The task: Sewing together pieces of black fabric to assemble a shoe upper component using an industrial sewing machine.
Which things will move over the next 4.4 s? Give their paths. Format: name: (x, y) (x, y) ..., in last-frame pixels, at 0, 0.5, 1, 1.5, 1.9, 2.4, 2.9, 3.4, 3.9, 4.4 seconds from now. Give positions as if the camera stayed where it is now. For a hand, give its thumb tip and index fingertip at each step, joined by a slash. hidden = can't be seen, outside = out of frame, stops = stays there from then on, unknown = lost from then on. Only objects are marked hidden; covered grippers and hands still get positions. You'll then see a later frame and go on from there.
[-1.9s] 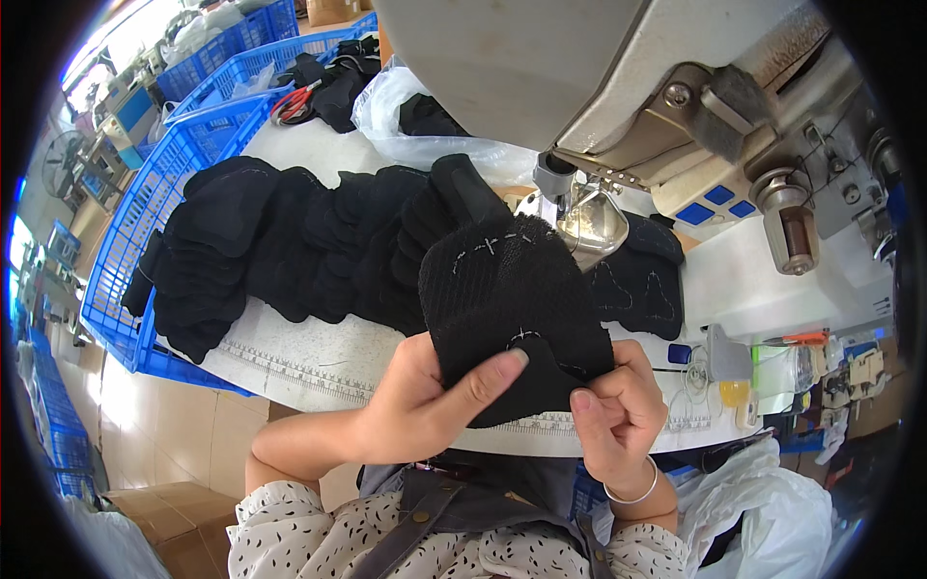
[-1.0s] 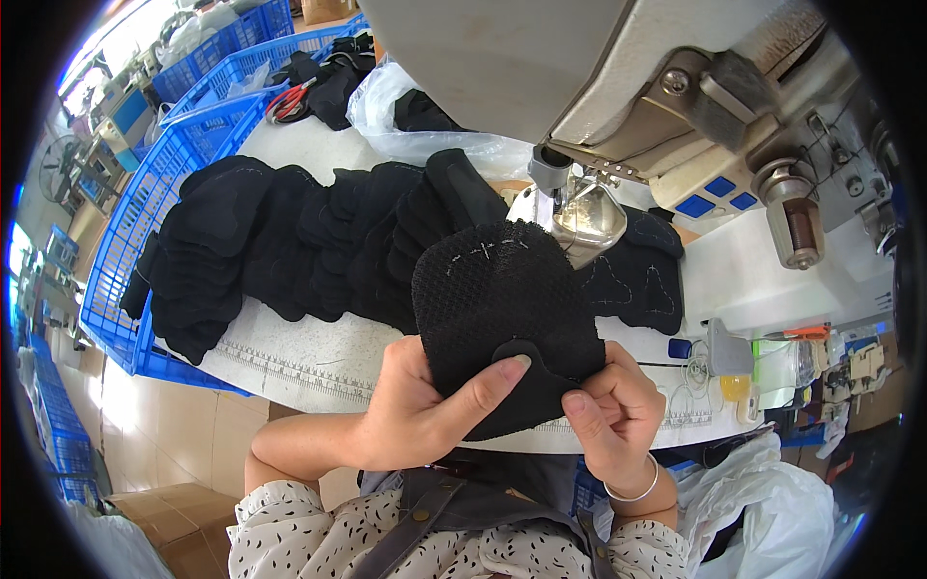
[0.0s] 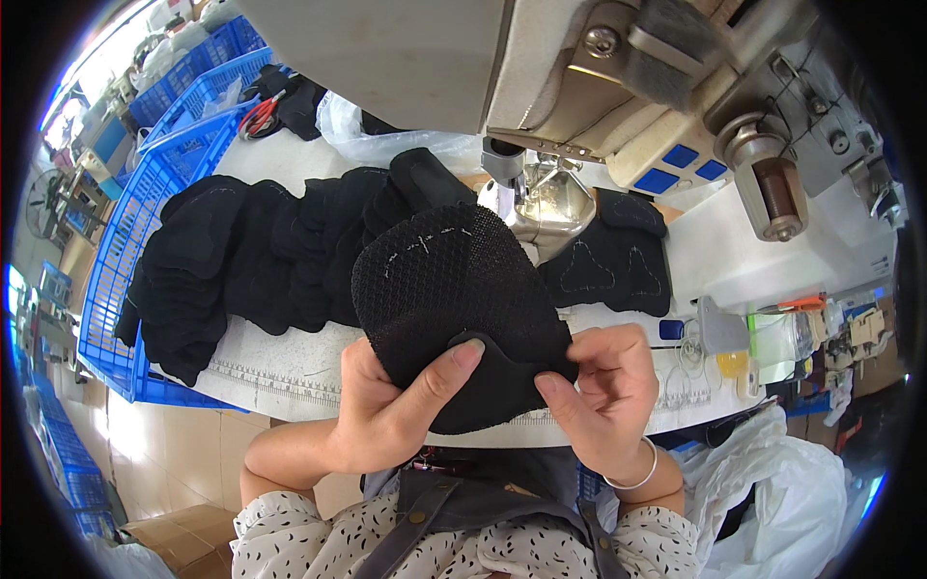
black mesh shoe tongue with patch: (462, 320) (462, 276) (503, 233) (503, 235) (501, 230) (506, 229) (509, 226) (512, 225) (503, 223) (501, 217)
left hand: (471, 352)/(479, 344) (458, 267)/(467, 263) (508, 178)/(519, 173) (502, 181)/(511, 175) (493, 175)/(506, 169) (500, 224)/(490, 220) (491, 225)/(488, 205) (480, 204)/(487, 187) (478, 189)/(490, 167) (476, 103)/(477, 93)
right hand: (544, 383)/(560, 371) (519, 319)/(522, 336) (540, 272)/(569, 288) (547, 257)/(541, 276) (551, 249)/(546, 272) (557, 248)/(563, 276) (563, 261)/(555, 234) (561, 263)/(554, 234) (554, 269)/(549, 232) (549, 260)/(551, 217)

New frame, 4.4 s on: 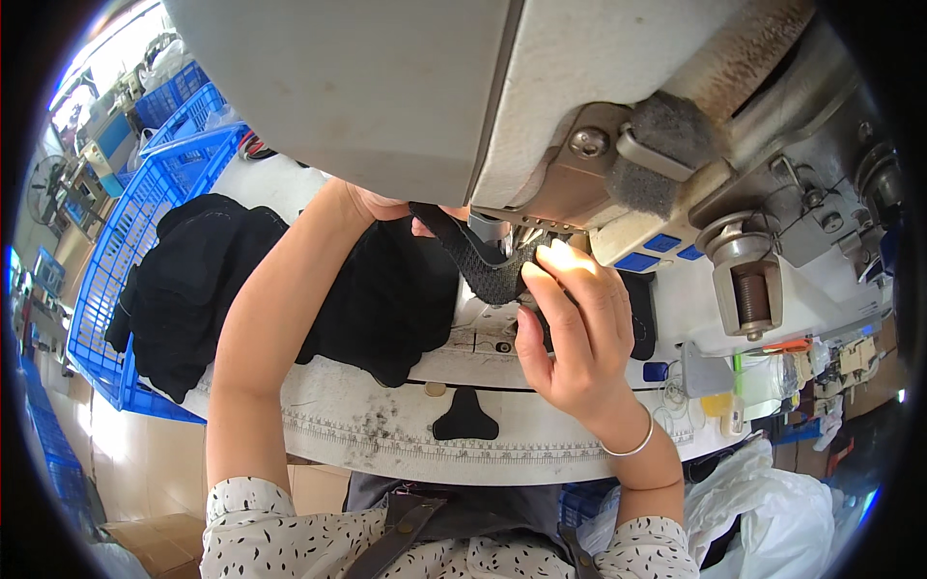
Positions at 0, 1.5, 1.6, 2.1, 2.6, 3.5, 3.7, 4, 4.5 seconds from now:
black mesh shoe tongue with patch: (488, 269) (469, 268) (465, 269) (443, 272) (442, 287) (449, 275) (453, 263) (462, 247) (433, 255)
left hand: (470, 151)/(472, 139) (447, 249)/(449, 261) (452, 258)/(451, 265) (460, 286)/(469, 264) (493, 314)/(497, 302) (480, 299)/(478, 319) (476, 276)/(468, 306) (471, 245)/(461, 284) (479, 254)/(483, 273)
right hand: (532, 314)/(536, 274) (545, 309)/(542, 273) (546, 306)/(543, 272) (552, 306)/(550, 269) (565, 302)/(558, 275) (537, 330)/(527, 306) (543, 321)/(538, 293) (548, 314)/(544, 279) (549, 312)/(547, 273)

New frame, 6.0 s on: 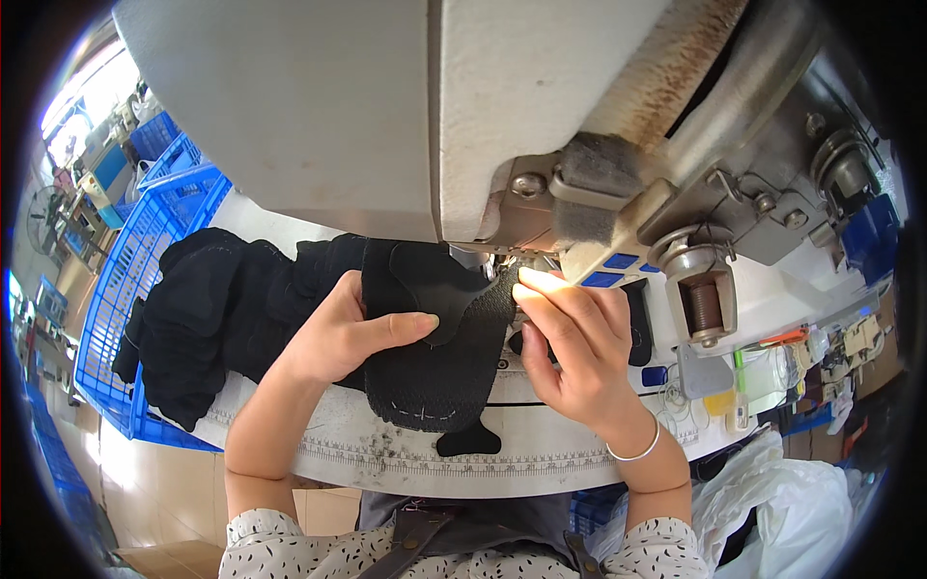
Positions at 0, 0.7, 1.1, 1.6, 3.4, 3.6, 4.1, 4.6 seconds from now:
black mesh shoe tongue with patch: (442, 326) (483, 334) (496, 330) (491, 330) (486, 328) (490, 326) (491, 317) (484, 315)
left hand: (434, 317)/(440, 297) (486, 351)/(489, 333) (503, 349)/(505, 322) (484, 336)/(496, 328) (495, 331)/(495, 326) (502, 333)/(505, 330) (501, 321)/(496, 318) (479, 294)/(481, 310)
right hand: (540, 326)/(529, 295) (600, 308)/(576, 290) (554, 333)/(543, 285) (552, 334)/(540, 291) (553, 334)/(538, 306) (557, 329)/(543, 305) (555, 320)/(540, 296) (541, 338)/(529, 294)

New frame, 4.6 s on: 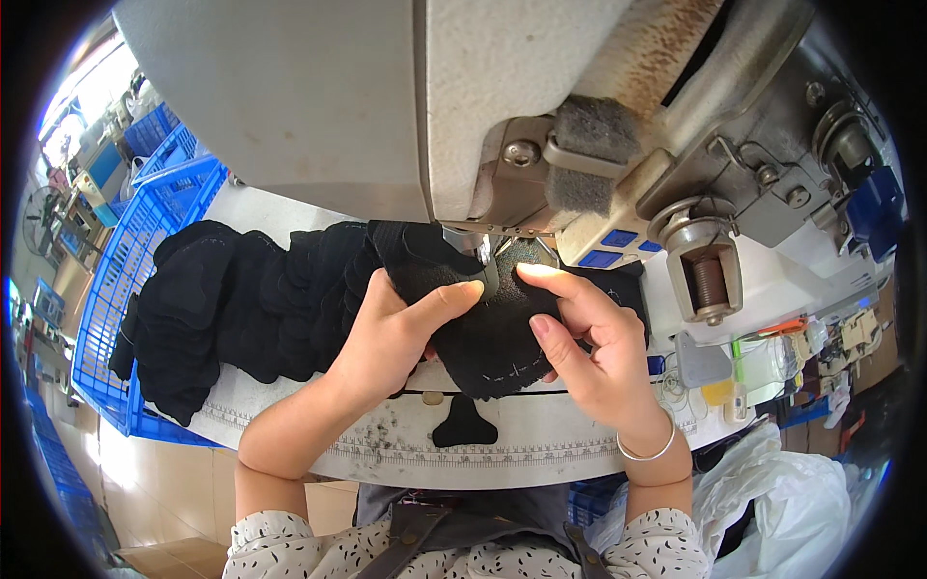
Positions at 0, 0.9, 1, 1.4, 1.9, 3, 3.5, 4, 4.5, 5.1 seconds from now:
black mesh shoe tongue with patch: (478, 301) (478, 285) (479, 285) (471, 284) (461, 281) (461, 289) (460, 295) (468, 293) stops
left hand: (473, 279)/(476, 296) (454, 258)/(459, 262) (454, 262)/(463, 266) (429, 246)/(440, 258) (411, 261)/(429, 259) (433, 282)/(439, 307) (444, 303)/(439, 318) (455, 306)/(443, 339) (468, 306)/(452, 343) (456, 278)/(440, 323)
right hand: (537, 324)/(524, 279) (552, 268)/(558, 273) (570, 276)/(571, 253) (549, 296)/(539, 276) (535, 317)/(525, 283) (538, 311)/(525, 285) (547, 312)/(532, 285) (551, 318)/(533, 293) (549, 309)/(536, 278) (543, 310)/(531, 273)

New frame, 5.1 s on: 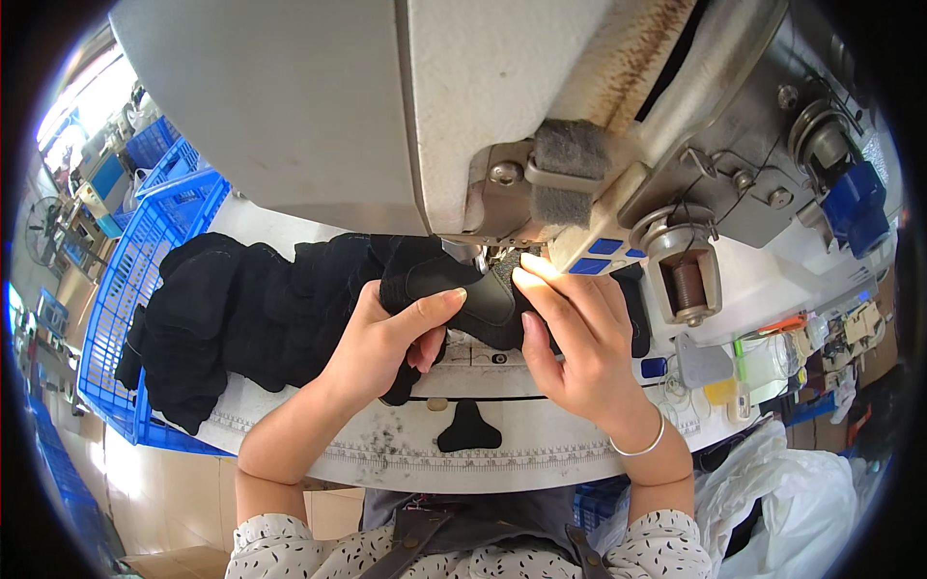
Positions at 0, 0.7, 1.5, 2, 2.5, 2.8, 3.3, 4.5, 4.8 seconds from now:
black mesh shoe tongue with patch: (471, 294) (183, 273) (196, 286) stops
black mesh shoe tongue piece: hidden hidden (608, 264) (618, 262) (599, 256) (592, 255) (595, 241) (543, 386) (489, 397)
small black three-lobed patch: (468, 430) (468, 430) (468, 430) (484, 427) (476, 425) (478, 428) (476, 428) (527, 471) (486, 443)
left hand: (457, 287)/(442, 330) (161, 266)/(162, 274) (342, 391)/(338, 377) (486, 436)/(478, 397) (476, 437)/(466, 397) (476, 434)/(475, 397) (473, 435)/(471, 399) (514, 460)/(511, 455) (484, 434)/(472, 423)
right hand: (543, 315)/(530, 279) (607, 266)/(603, 246) (580, 303)/(596, 278) (602, 292)/(632, 263) (618, 298)/(631, 262) (607, 271)/(616, 246) (637, 266)/(632, 247) (543, 440)/(629, 379) (537, 434)/(550, 387)

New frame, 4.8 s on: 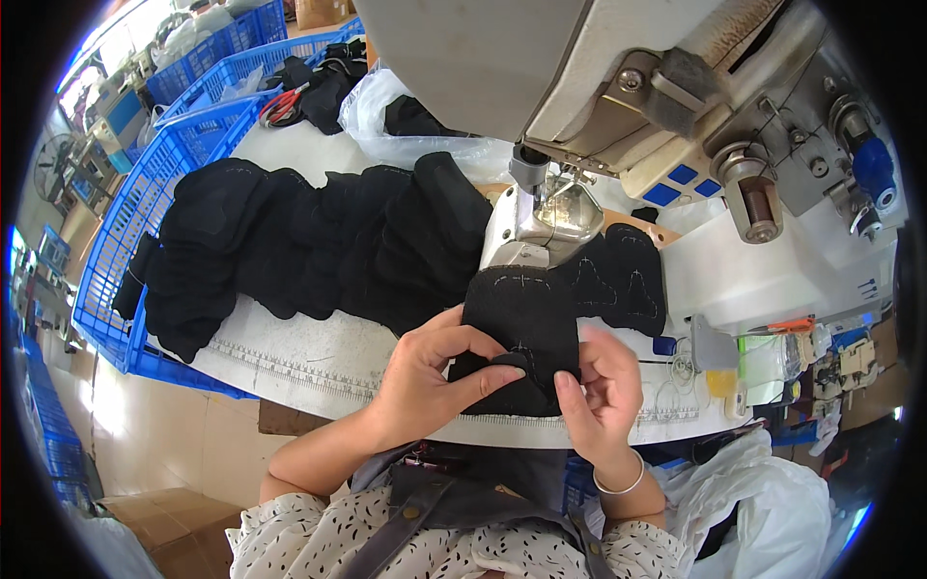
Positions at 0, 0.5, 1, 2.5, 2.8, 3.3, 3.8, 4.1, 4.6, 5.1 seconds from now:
black mesh shoe tongue piece: (520, 337) (520, 327) (516, 332) (499, 319) (496, 319) (493, 291) (521, 239) stops
small black three-lobed patch: (510, 386) (504, 382) (511, 392) (501, 375) (498, 372) (493, 339) (513, 236) (515, 234) (516, 232) (522, 232)
left hand: (510, 376)/(499, 362) (481, 332)/(499, 287) (511, 369)/(518, 356) (499, 332)/(511, 327) (493, 328)/(506, 323) (488, 285)/(504, 283) (528, 185)/(513, 175) (517, 184)/(515, 180) (511, 178)/(514, 170) (515, 229)/(502, 219)
right hand: (562, 382)/(582, 335) (533, 389)/(551, 390) (533, 398)/(554, 405) (541, 391)/(553, 388) (534, 390)/(549, 385) (555, 328)/(564, 312) (562, 259)/(547, 274) (562, 262)/(552, 279) (563, 259)/(555, 281) (561, 256)/(566, 279)

